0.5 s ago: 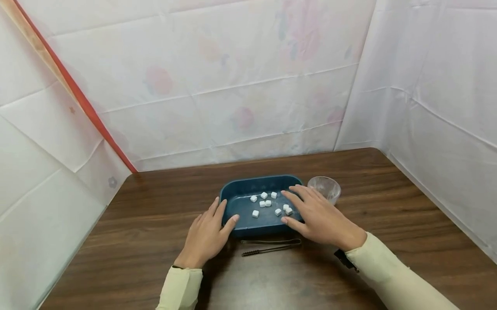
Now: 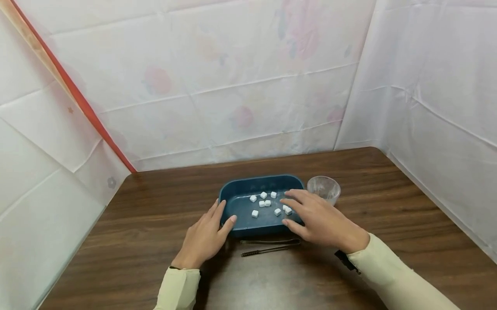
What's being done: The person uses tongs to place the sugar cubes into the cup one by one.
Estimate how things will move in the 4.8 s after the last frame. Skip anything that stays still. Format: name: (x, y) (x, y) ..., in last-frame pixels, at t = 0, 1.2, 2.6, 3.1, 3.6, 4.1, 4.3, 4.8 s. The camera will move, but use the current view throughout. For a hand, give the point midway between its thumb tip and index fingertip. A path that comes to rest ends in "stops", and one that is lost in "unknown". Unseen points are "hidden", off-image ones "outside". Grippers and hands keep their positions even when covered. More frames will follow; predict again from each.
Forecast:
right hand: (275, 213) (278, 250) (289, 246) (285, 244) (284, 244) (282, 247) (282, 249) (278, 252)

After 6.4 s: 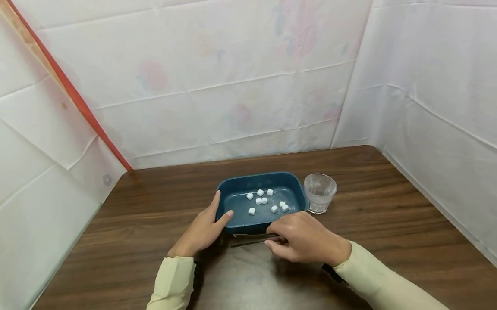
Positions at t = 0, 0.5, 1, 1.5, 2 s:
metal tongs: (263, 238) (262, 236) (263, 234) (264, 226) (272, 207)
right hand: (263, 242) (263, 239) (263, 239) (266, 230) (276, 213)

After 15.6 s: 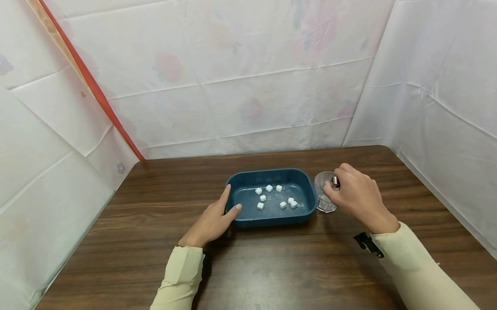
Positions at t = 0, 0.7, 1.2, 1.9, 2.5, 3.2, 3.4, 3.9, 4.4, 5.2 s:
metal tongs: (333, 182) (334, 180) (335, 178) (332, 176) (328, 177) (317, 183) (311, 188) (306, 193) (303, 195) (300, 200)
right hand: (328, 187) (332, 185) (338, 179) (338, 177) (332, 179) (322, 185) (316, 188) (308, 193) (306, 196) (302, 201)

